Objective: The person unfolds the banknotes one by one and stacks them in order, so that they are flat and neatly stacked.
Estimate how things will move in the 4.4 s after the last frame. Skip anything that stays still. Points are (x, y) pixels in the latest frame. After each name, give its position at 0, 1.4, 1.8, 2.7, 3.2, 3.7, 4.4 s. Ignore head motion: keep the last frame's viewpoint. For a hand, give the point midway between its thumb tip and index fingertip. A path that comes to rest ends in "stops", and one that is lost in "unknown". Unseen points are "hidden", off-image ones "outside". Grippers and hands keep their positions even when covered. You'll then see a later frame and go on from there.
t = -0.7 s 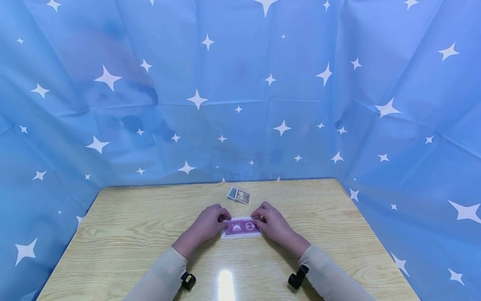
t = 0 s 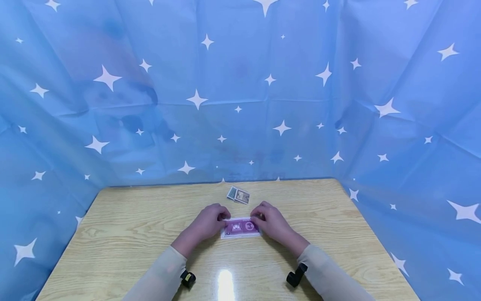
left hand: (234, 221) (234, 190) (235, 192) (232, 190) (231, 186) (232, 183) (233, 180)
right hand: (257, 219) (238, 196) (237, 197) (235, 192) (238, 185) (239, 184) (242, 181)

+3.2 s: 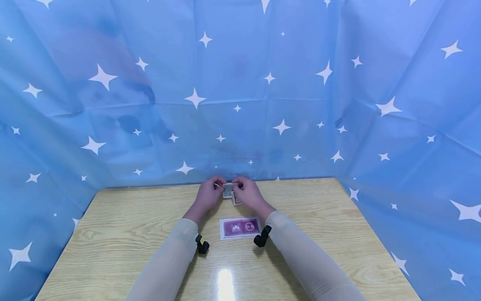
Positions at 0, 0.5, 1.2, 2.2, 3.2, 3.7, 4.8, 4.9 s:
green banknote: (229, 191) (231, 188) (234, 185) (241, 210) (242, 226) (240, 226) (242, 225) (244, 226)
left hand: (231, 186) (231, 183) (233, 180) (240, 206) (243, 221) (242, 220) stops
right hand: (237, 185) (239, 184) (241, 181) (249, 205) (250, 220) stops

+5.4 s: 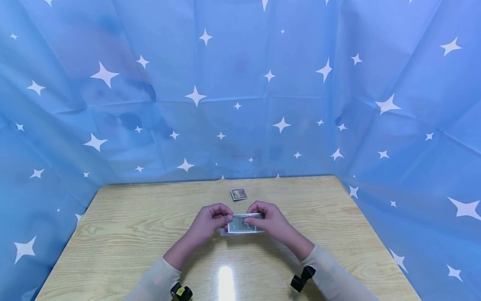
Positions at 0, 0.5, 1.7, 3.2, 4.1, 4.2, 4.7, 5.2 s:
left hand: (238, 218) (234, 216) (233, 216) (233, 219) (233, 212) (233, 208) (237, 191) (241, 193)
right hand: (252, 218) (254, 216) (256, 214) (255, 218) (255, 212) (255, 209) (251, 192) (246, 192)

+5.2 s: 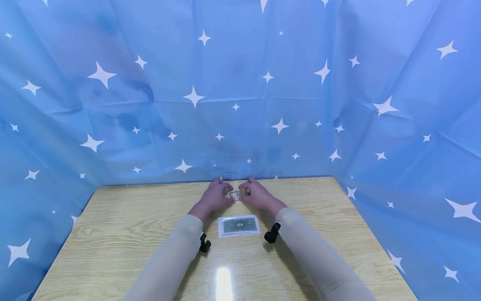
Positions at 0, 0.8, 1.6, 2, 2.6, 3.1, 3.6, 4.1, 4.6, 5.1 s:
tan banknote: (236, 195) (236, 195) (237, 198) (237, 204) (236, 217) (236, 223) (237, 224) (236, 224) (237, 225) (243, 222)
left hand: (239, 195) (239, 197) (240, 194) (240, 199) (239, 213) (238, 219) stops
right hand: (244, 193) (245, 195) (248, 195) (248, 200) (248, 213) (248, 217) (248, 218) (245, 222) (248, 223) (252, 220)

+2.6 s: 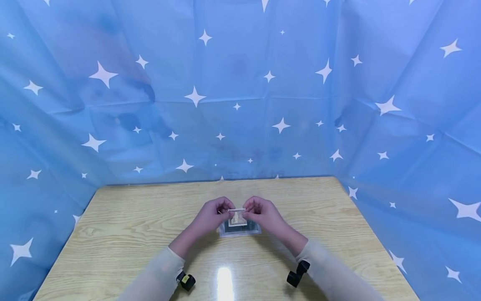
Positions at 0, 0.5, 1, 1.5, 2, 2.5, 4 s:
right hand: (249, 212) (249, 217) (249, 217) (246, 221) (249, 223) (254, 220) (258, 217)

